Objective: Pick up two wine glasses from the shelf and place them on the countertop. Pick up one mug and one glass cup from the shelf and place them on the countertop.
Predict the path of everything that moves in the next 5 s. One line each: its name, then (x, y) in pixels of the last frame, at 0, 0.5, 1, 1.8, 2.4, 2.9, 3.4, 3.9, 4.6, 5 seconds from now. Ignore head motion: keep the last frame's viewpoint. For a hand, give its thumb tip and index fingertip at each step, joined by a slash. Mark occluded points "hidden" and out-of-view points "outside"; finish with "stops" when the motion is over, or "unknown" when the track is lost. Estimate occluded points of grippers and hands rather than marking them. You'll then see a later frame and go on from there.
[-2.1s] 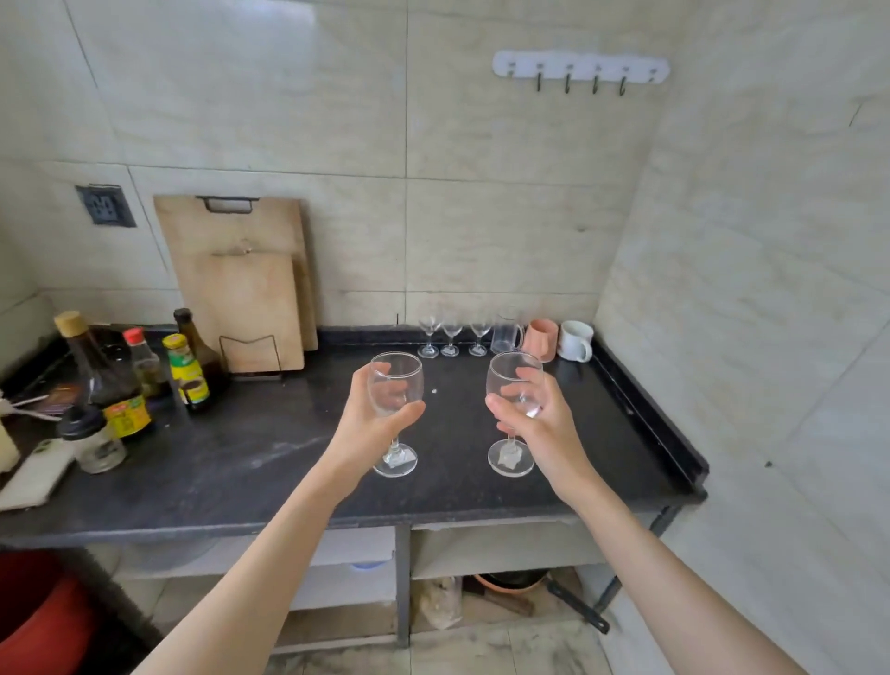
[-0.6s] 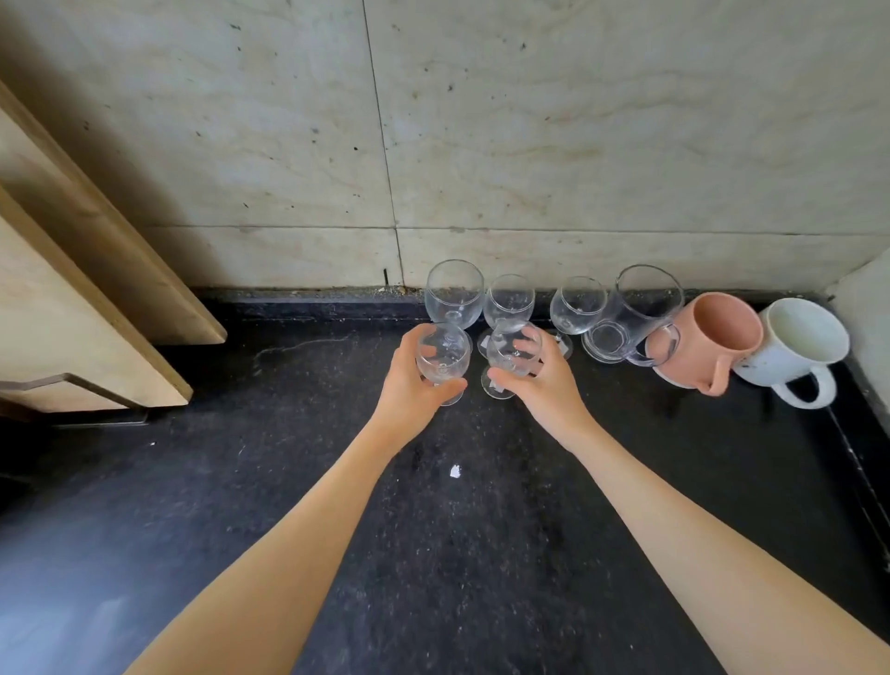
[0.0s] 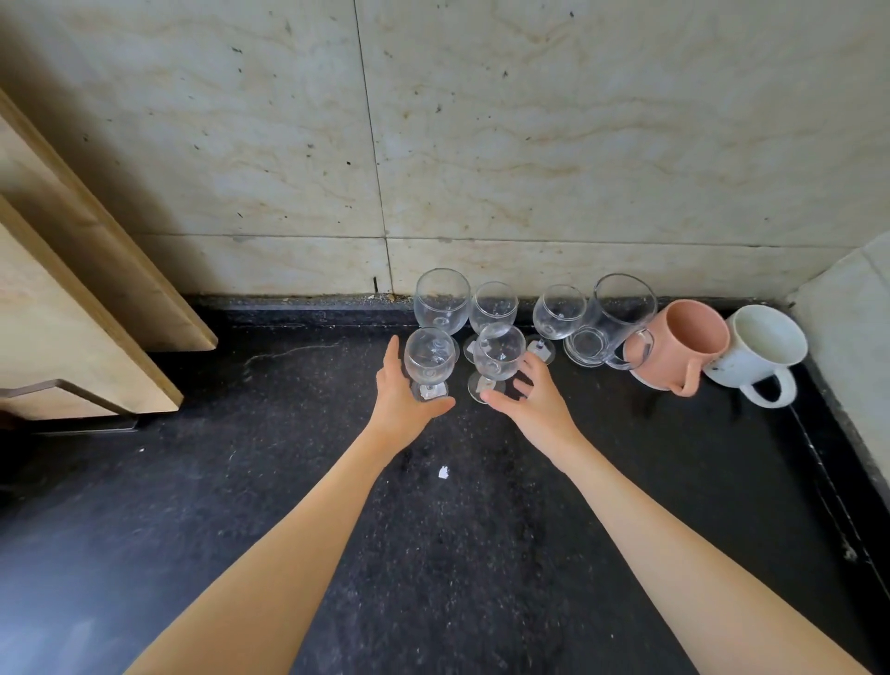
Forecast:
left hand: (452, 397)/(397, 338) (336, 349)/(251, 233) unknown
right hand: (476, 391)/(518, 349) (473, 347)/(532, 197) unknown

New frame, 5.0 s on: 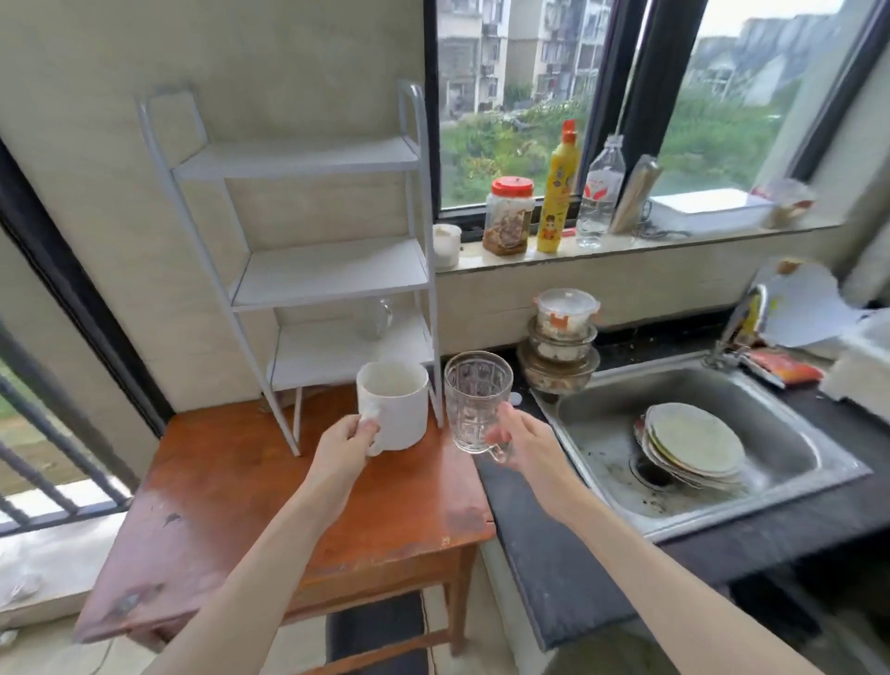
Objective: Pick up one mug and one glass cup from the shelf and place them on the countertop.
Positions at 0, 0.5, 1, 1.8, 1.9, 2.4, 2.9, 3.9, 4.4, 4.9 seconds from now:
white straight-sided mug: (392, 404) outside outside hidden hidden hidden hidden hidden hidden hidden
grid-patterned glass mug: (477, 401) outside hidden hidden hidden hidden hidden hidden hidden hidden
left hand: (370, 417)/(383, 423) (849, 511)/(863, 533) outside outside outside outside unknown
right hand: (497, 405)/(496, 443) outside unknown

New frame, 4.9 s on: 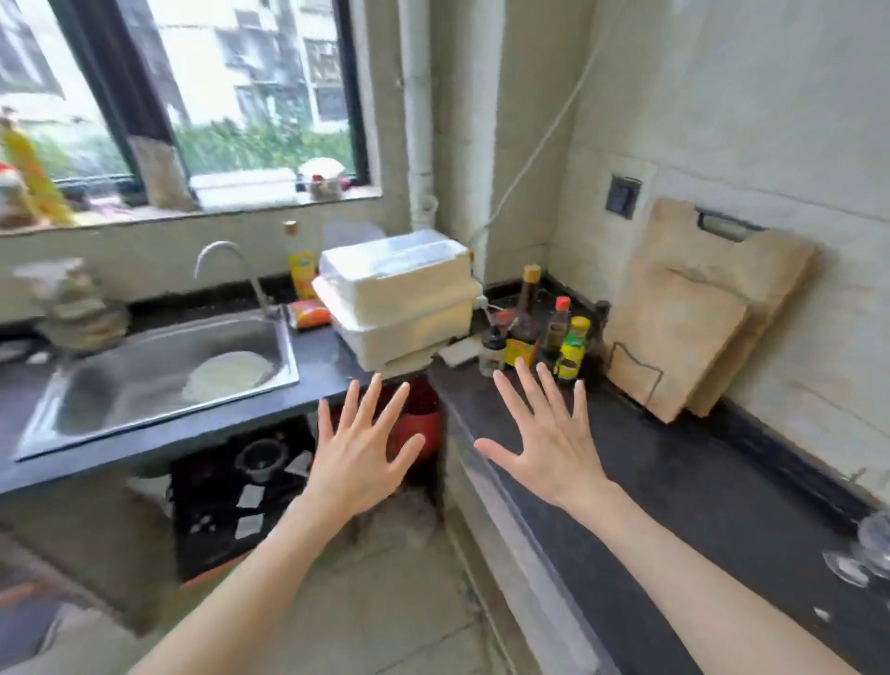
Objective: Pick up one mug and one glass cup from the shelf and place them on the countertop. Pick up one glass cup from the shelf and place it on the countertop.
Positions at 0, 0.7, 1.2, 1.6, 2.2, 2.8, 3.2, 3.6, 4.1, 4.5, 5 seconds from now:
vertically ribbed glass cup: hidden hidden outside outside outside outside outside outside outside (38, 602) (463, 652)
left hand: (420, 431)/(404, 374) outside outside outside outside outside outside outside outside (76, 524)/(130, 475) (423, 538)/(471, 503)
right hand: (477, 438)/(497, 366) outside outside outside outside outside outside outside outside (27, 651)/(17, 648) outside

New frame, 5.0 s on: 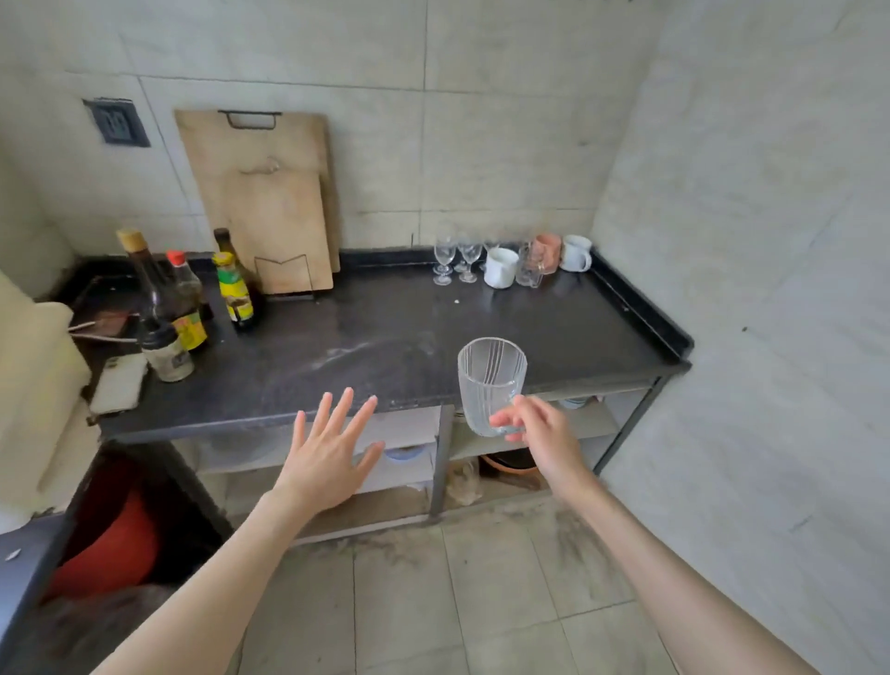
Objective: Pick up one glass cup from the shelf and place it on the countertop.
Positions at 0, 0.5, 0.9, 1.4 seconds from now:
vertically ribbed glass cup: (492, 385) (543, 304) (568, 269) (563, 261)
left hand: (381, 439)/(372, 390) (457, 344)/(452, 319) (504, 310)/(497, 294) (500, 312)/(492, 299)
right hand: (516, 398)/(504, 423) (557, 323)/(552, 328) (573, 285)/(567, 288) (565, 280)/(562, 278)

